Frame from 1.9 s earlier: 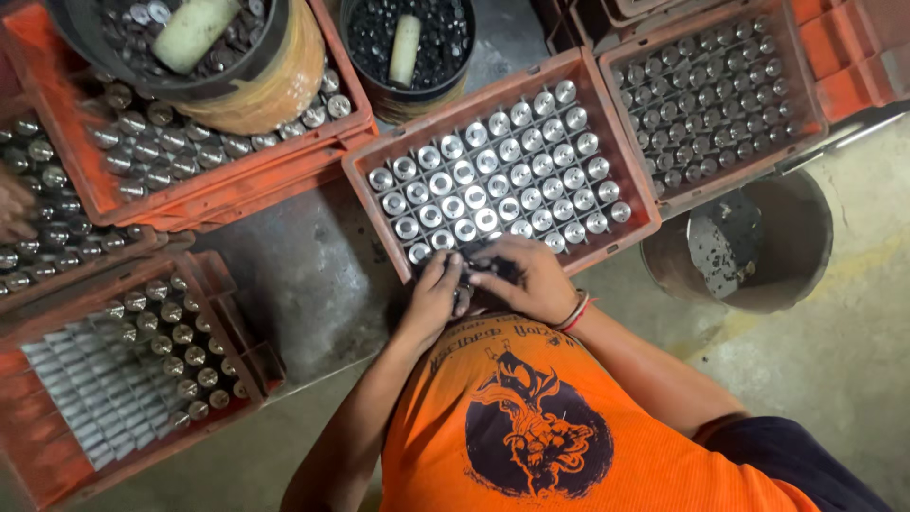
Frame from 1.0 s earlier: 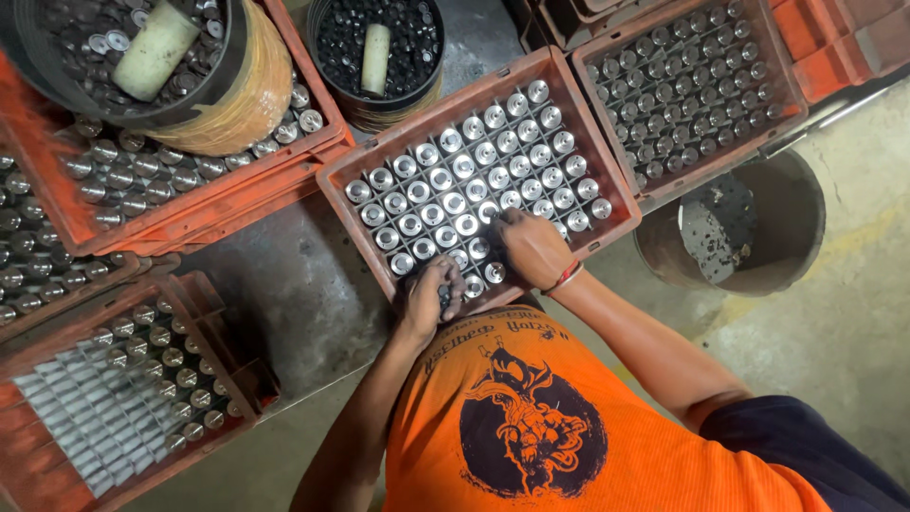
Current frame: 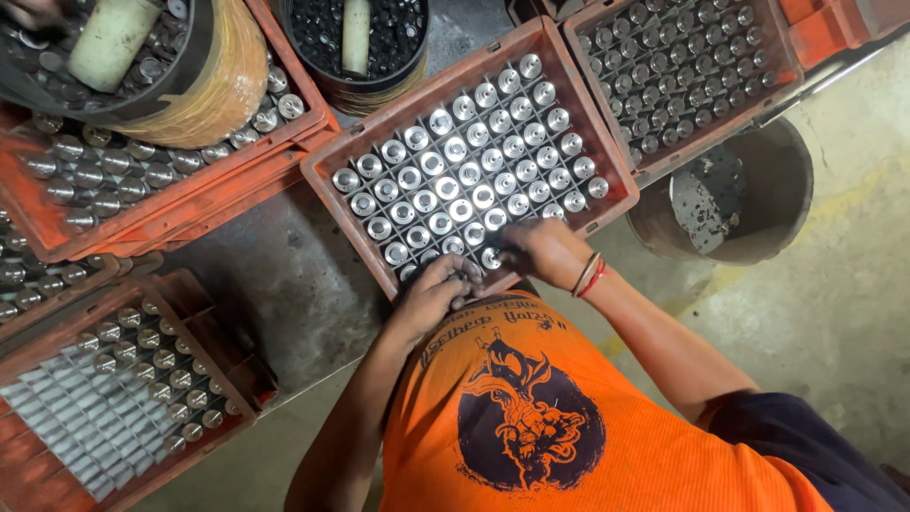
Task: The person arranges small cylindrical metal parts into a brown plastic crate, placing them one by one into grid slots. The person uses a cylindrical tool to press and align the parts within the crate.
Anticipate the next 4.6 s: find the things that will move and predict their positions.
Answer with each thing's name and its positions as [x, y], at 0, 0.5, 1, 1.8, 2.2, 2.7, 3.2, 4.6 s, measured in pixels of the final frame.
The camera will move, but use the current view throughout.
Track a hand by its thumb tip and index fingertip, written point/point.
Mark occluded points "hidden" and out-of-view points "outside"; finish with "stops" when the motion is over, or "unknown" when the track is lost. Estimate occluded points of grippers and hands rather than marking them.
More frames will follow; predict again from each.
handful of small black rubber pieces: [461, 289] [457, 288] [455, 280] [445, 281] [449, 280] [454, 280] [460, 279] [451, 257]
left hand: [467, 283]/[475, 274] [459, 271]/[465, 272] [455, 257]/[448, 218] [443, 250]/[459, 246] [467, 255]/[444, 211] [460, 256]/[464, 251] [459, 261]/[467, 253] [467, 258]/[460, 249]
right hand: [501, 256]/[489, 242] [492, 272]/[479, 247] [474, 280]/[462, 260] [522, 255]/[508, 250] [503, 259]/[510, 234] [519, 233]/[515, 218] [530, 231]/[529, 218] [516, 206]/[510, 192]

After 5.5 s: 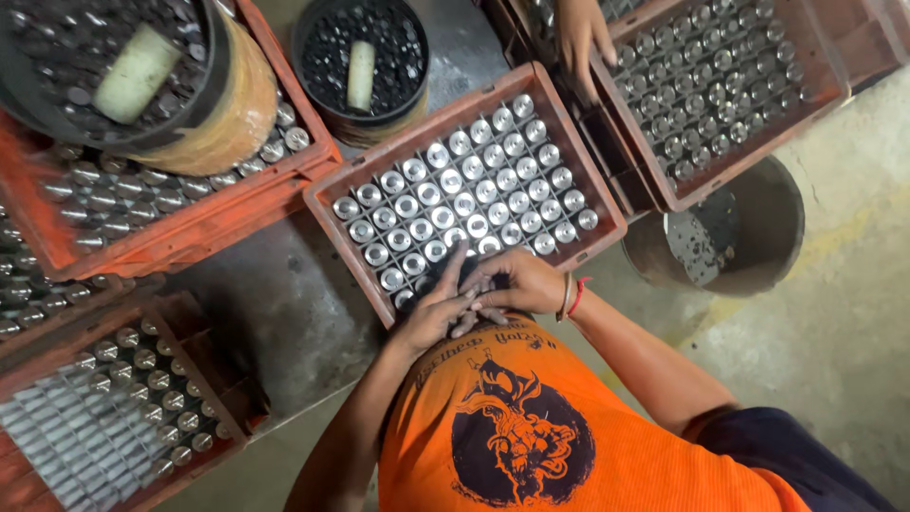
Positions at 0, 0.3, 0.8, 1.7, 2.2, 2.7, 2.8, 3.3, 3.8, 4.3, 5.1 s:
handful of small black rubber pieces: [436, 297] [432, 302] hidden hidden [448, 258] hidden hidden hidden hidden hidden hidden
left hand: [471, 291]/[464, 241] [434, 279]/[443, 272] [465, 252]/[477, 243] [458, 243]/[468, 244] [461, 255]/[452, 234] [450, 243]/[450, 225] [458, 249]/[450, 216] [468, 269]/[452, 225] [449, 270]/[430, 246] [455, 246]/[430, 211] [388, 98]/[377, 84]
right hand: [478, 305]/[468, 291] [517, 213]/[516, 205] [543, 262]/[538, 252] [653, 212]/[659, 209] [489, 238]/[491, 225] [497, 213]/[493, 209] [494, 217]/[489, 205] [486, 221]/[486, 207] [481, 180]/[480, 180] [461, 237]/[455, 226] [482, 175]/[478, 171]

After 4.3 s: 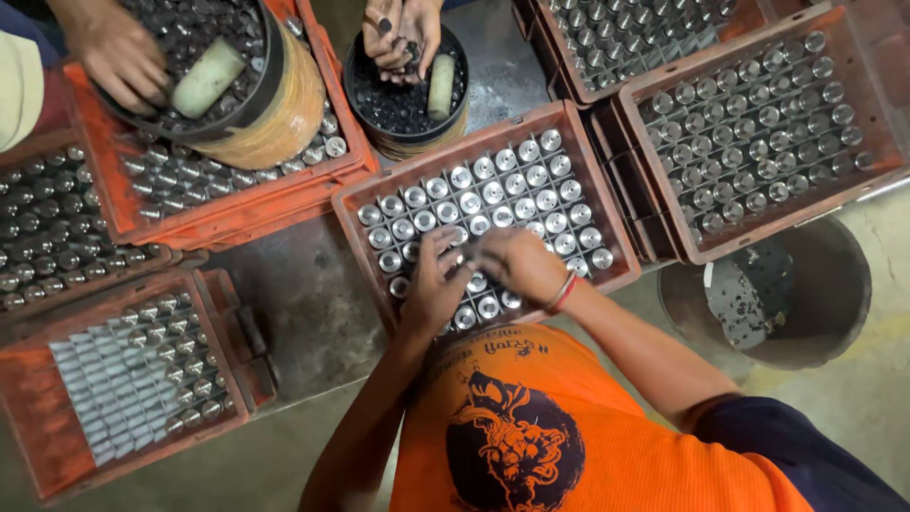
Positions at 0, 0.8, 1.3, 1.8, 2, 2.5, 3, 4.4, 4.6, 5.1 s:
handful of small black rubber pieces: hidden hidden [398, 94] [480, 232] [466, 261] [466, 257] [458, 270] [457, 272] [453, 271] [458, 281]
left hand: [471, 265]/[453, 228] [430, 118]/[423, 104] [407, 97]/[403, 86] [479, 222]/[486, 226] [474, 247]/[483, 244] [469, 247]/[483, 230] [460, 252]/[464, 249] [475, 262]/[478, 263] [467, 257]/[471, 260] [456, 260]/[477, 255]
right hand: [477, 257]/[473, 246] [509, 201]/[506, 196] [554, 205]/[567, 186] [499, 238]/[498, 211] [478, 248]/[471, 232] [487, 174]/[488, 163] [478, 169]/[483, 159] [519, 142]/[511, 134] [485, 207]/[481, 185] [517, 182]/[515, 174]

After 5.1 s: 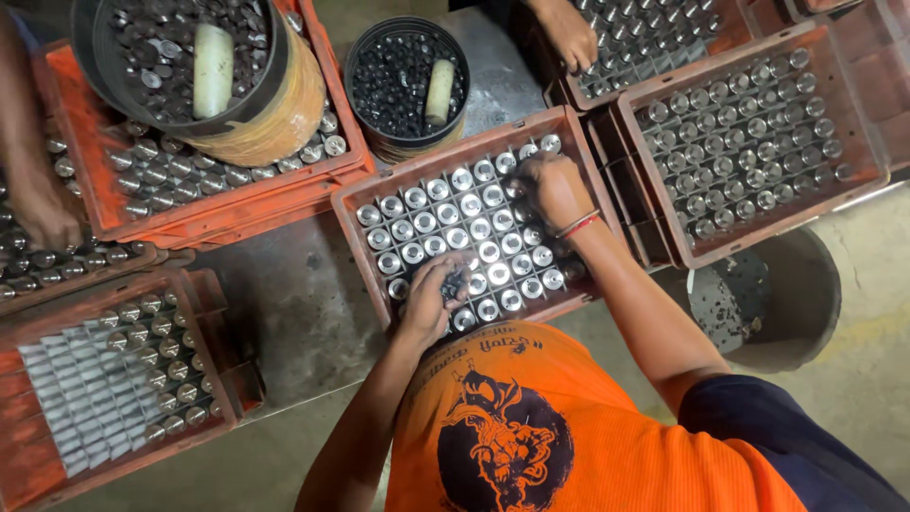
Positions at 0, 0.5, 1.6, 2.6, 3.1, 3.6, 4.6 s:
handful of small black rubber pieces: [454, 284] [454, 273] [463, 273] [468, 284] [470, 276] [478, 279] hidden
left hand: [451, 263]/[472, 258] [464, 266]/[467, 263] [481, 269]/[486, 268] [483, 281]/[488, 278] [492, 269]/[484, 267] [489, 260]/[492, 249] [479, 323]/[474, 344]
right hand: [513, 187]/[511, 179] [515, 185]/[512, 171] [524, 206]/[523, 200] [558, 228]/[555, 221] [491, 277]/[492, 274] [537, 237]/[544, 224] [484, 324]/[472, 315]

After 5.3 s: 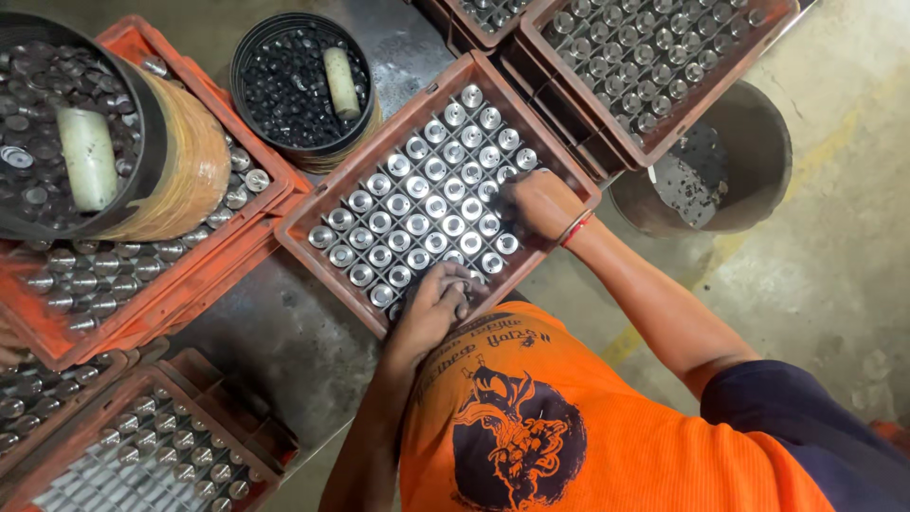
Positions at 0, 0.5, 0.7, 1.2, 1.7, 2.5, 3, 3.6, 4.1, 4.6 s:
left hand: [461, 285]/[468, 277] [462, 275]/[452, 269] [474, 284]/[468, 273] [457, 285]/[468, 276] [465, 265]/[468, 270] [458, 292]/[463, 282] [460, 278]/[466, 272] [465, 281]/[467, 276] [461, 270]/[476, 261] [466, 279]/[446, 238]
right hand: [516, 214]/[513, 206] [475, 290]/[470, 265] [484, 288]/[486, 273] [540, 231]/[539, 225] [534, 226]/[529, 218] [515, 220]/[513, 211] [526, 194]/[523, 190] [528, 231]/[527, 219] [548, 207]/[546, 205] [469, 300]/[441, 261]

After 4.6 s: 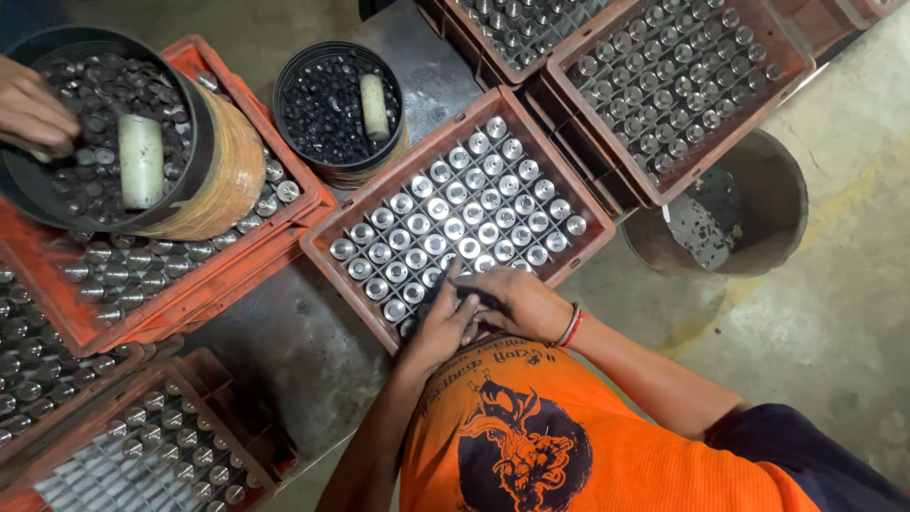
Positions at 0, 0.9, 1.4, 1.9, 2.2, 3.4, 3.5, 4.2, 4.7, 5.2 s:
handful of small black rubber pieces: hidden [461, 304] [461, 287] [478, 298] [472, 308] [472, 264] [473, 264] hidden hidden hidden
left hand: [476, 302]/[460, 260] [463, 294]/[472, 285] [468, 291]/[456, 274] [481, 308]/[483, 292] [478, 316]/[478, 300] [463, 255]/[428, 224] [460, 258]/[430, 229] [457, 274]/[448, 252] [452, 247]/[424, 217] [353, 134]/[340, 115]
right hand: [479, 322]/[454, 281] [520, 189]/[510, 183] [473, 289]/[461, 272] [501, 179]/[501, 168] [501, 165]/[490, 159] [474, 285]/[450, 258] [473, 269]/[451, 243] [475, 141]/[467, 127] [478, 205]/[474, 200] [496, 121]/[489, 117]

